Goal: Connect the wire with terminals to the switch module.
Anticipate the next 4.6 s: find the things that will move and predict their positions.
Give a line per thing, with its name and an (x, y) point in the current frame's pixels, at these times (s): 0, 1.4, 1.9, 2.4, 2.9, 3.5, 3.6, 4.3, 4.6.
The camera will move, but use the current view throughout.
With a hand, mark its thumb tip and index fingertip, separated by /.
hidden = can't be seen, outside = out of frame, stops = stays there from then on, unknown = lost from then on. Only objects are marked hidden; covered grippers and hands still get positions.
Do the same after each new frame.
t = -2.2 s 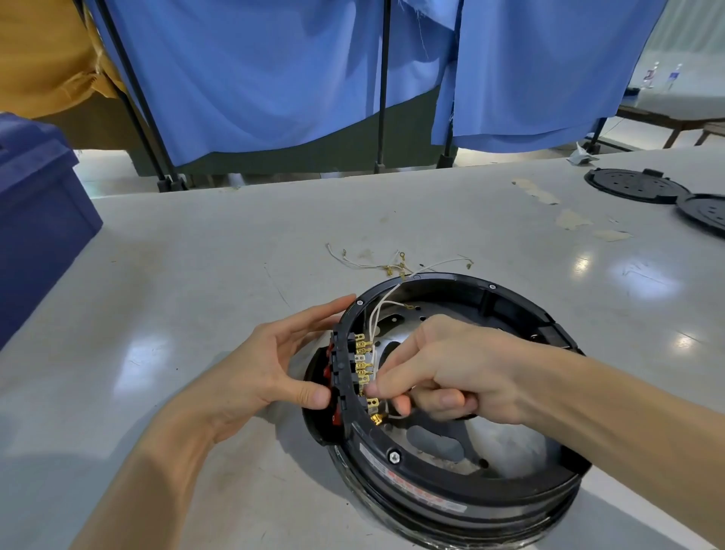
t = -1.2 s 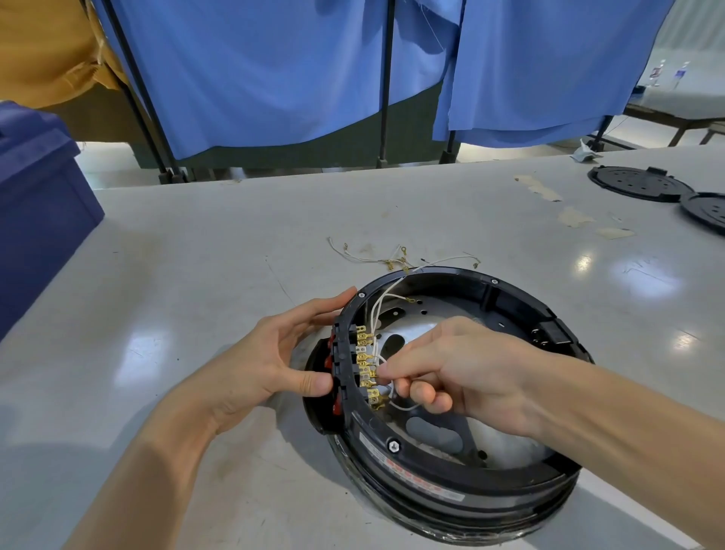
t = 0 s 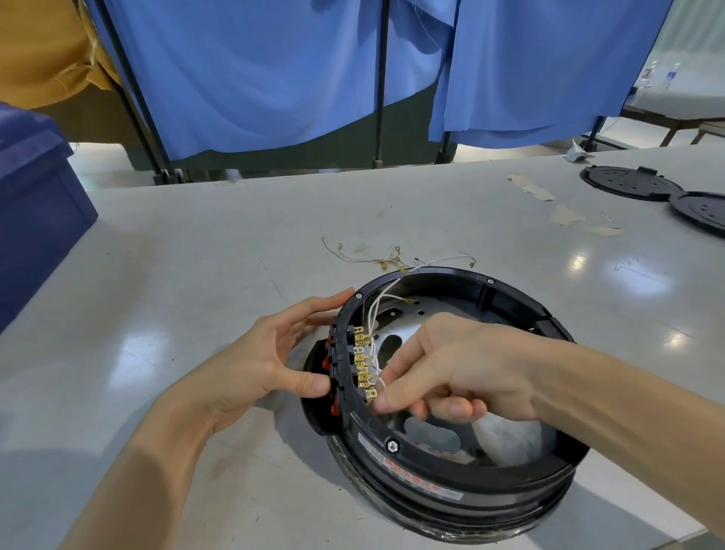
left hand: (345, 398)/(359, 303) (348, 425)/(363, 302) (349, 425)/(363, 302) (352, 425)/(365, 302) stops
right hand: (380, 421)/(387, 414) (401, 417)/(403, 408) (388, 409)/(412, 418) (390, 405)/(420, 415) (391, 402)/(422, 411) (389, 402)/(418, 416) (387, 405)/(398, 413) (389, 403)/(397, 405) (387, 408)/(402, 414)

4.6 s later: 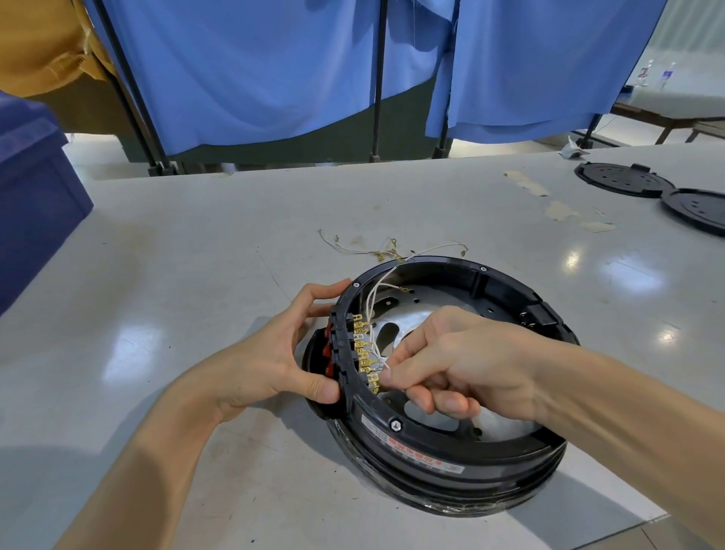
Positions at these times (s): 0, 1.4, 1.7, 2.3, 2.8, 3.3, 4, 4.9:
round black cooker base housing: (447, 383) (401, 370) (389, 352) (393, 351) (393, 351) (393, 351) (393, 351) (394, 374)
white wire with brass terminals: (383, 364) (378, 395) stops
white wire with brass terminals: (442, 246) hidden (429, 250) (393, 204) (422, 189) (433, 188) (450, 219) (459, 281)
left hand: (349, 408)/(360, 290) (364, 281)/(364, 255) (350, 281)/(363, 254) (382, 224)/(372, 238) (413, 215)/(409, 202) (407, 213)/(408, 219) (429, 255)/(417, 209) (467, 341)/(449, 348)
right hand: (381, 391)/(395, 397) (403, 264)/(395, 255) (426, 233)/(411, 240) (438, 206)/(429, 231) (442, 211)/(425, 205) (448, 215)/(435, 213) (451, 207)/(441, 212) (427, 275)/(413, 266)

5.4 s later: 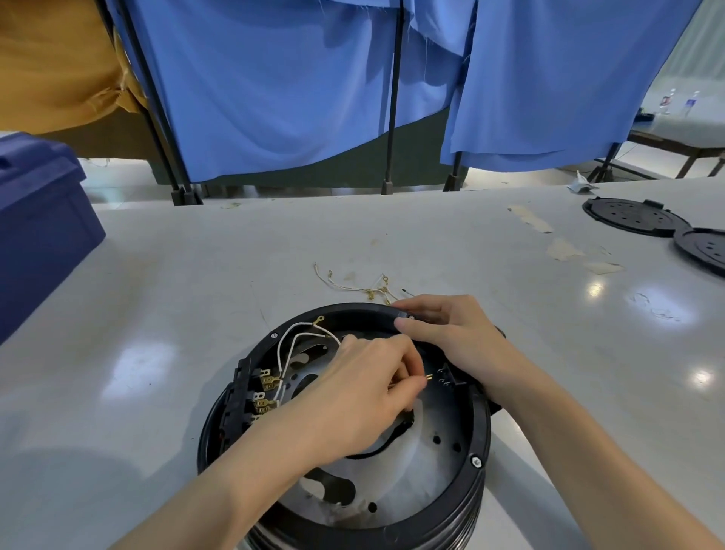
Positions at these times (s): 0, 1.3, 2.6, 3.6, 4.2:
white wire with brass terminals: (424, 378) (430, 385) (428, 376) (393, 335) (424, 366)
left hand: (426, 371)/(423, 382) (436, 374)/(433, 387) (424, 377)/(426, 383) (418, 332)/(414, 331) (427, 366)/(425, 372)
right hand: (396, 320)/(384, 309) (394, 320)/(385, 311) (396, 320)/(388, 309) (423, 326)/(431, 347) (431, 285)/(430, 291)

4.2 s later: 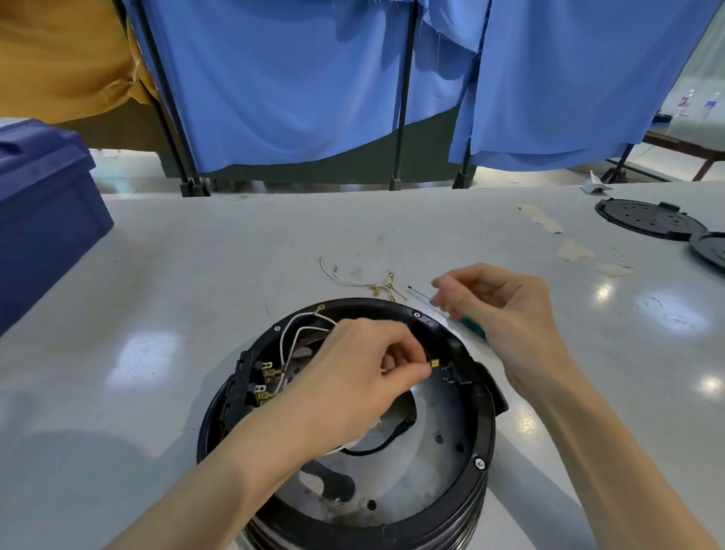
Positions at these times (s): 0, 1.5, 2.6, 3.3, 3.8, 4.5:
round black cooker base housing: (351, 429) (350, 431) (353, 431) (357, 418) (352, 397) (352, 388)
white wire with brass terminals: (428, 364) (436, 382) (415, 385) (409, 385) stops
white wire with brass terminals: hidden hidden hidden hidden (421, 294) (414, 281)
left hand: (431, 365)/(429, 370) (438, 376)/(433, 382) (450, 400)/(440, 357) (381, 357)/(394, 326) (348, 295)/(356, 305) (348, 292)/(359, 296)
right hand: (438, 281)/(437, 288) (408, 309)/(405, 318) (409, 304)/(402, 319) (408, 305)/(402, 317) (415, 272)/(407, 273) (399, 263)/(403, 264)

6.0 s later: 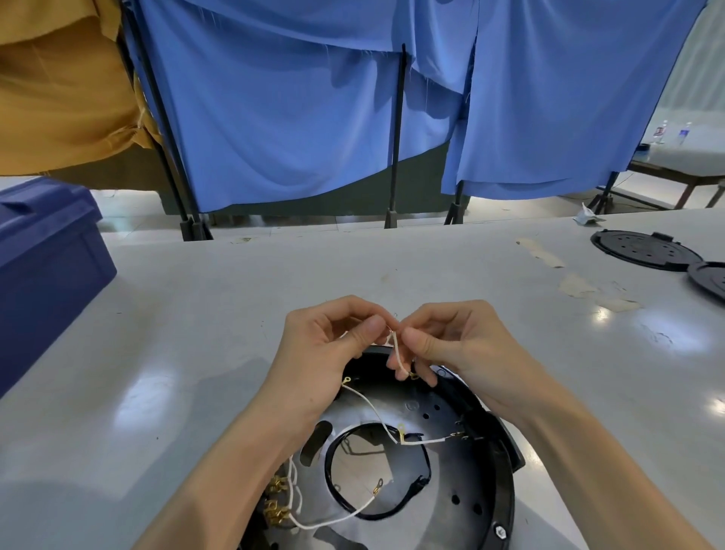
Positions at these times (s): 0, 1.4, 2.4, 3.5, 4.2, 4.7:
round black cooker base housing: (376, 463) (364, 478) (362, 482) (364, 483) (363, 484) (366, 467)
white wire with brass terminals: (398, 349) (445, 416) (451, 428) (457, 426) (438, 429) (424, 432)
left hand: (386, 321)/(398, 328) (448, 410)/(454, 410) (442, 421)/(447, 428) (453, 419)/(456, 416) (447, 410)/(441, 406) (385, 350)/(384, 326)
right hand: (400, 331)/(392, 344) (414, 348)/(404, 351) (414, 350)/(405, 350) (415, 349)/(407, 353) (414, 352)/(408, 355) (412, 344)/(402, 352)

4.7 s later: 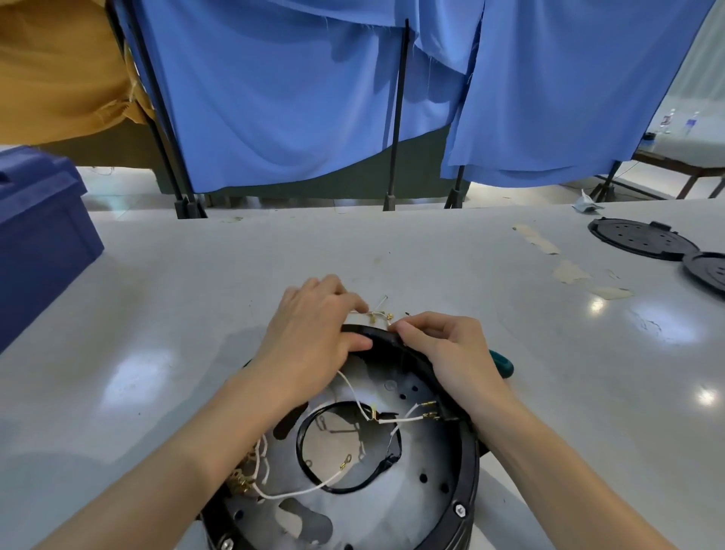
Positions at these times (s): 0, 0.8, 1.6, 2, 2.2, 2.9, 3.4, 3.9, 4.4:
round black cooker base housing: (346, 445) (352, 416) (351, 421) (344, 432) (344, 432) (344, 432) (334, 459) stops
white wire with brass terminals: hidden (387, 317) (407, 311) (386, 302) (360, 310) (341, 331) (397, 423) (422, 426) (425, 419)
left hand: (371, 331)/(371, 307) (350, 328)/(362, 326) (351, 329)/(362, 320) (355, 294)/(362, 276) (360, 284)/(366, 269) (355, 305)/(369, 312) (409, 420)/(403, 440) (427, 417)/(420, 438) (429, 408)/(418, 429)
right hand: (398, 325)/(388, 333) (373, 331)/(389, 325) (398, 300)/(401, 308) (377, 291)/(378, 298) (358, 292)/(354, 299) (376, 301)/(377, 309) (397, 344)/(384, 333) stops

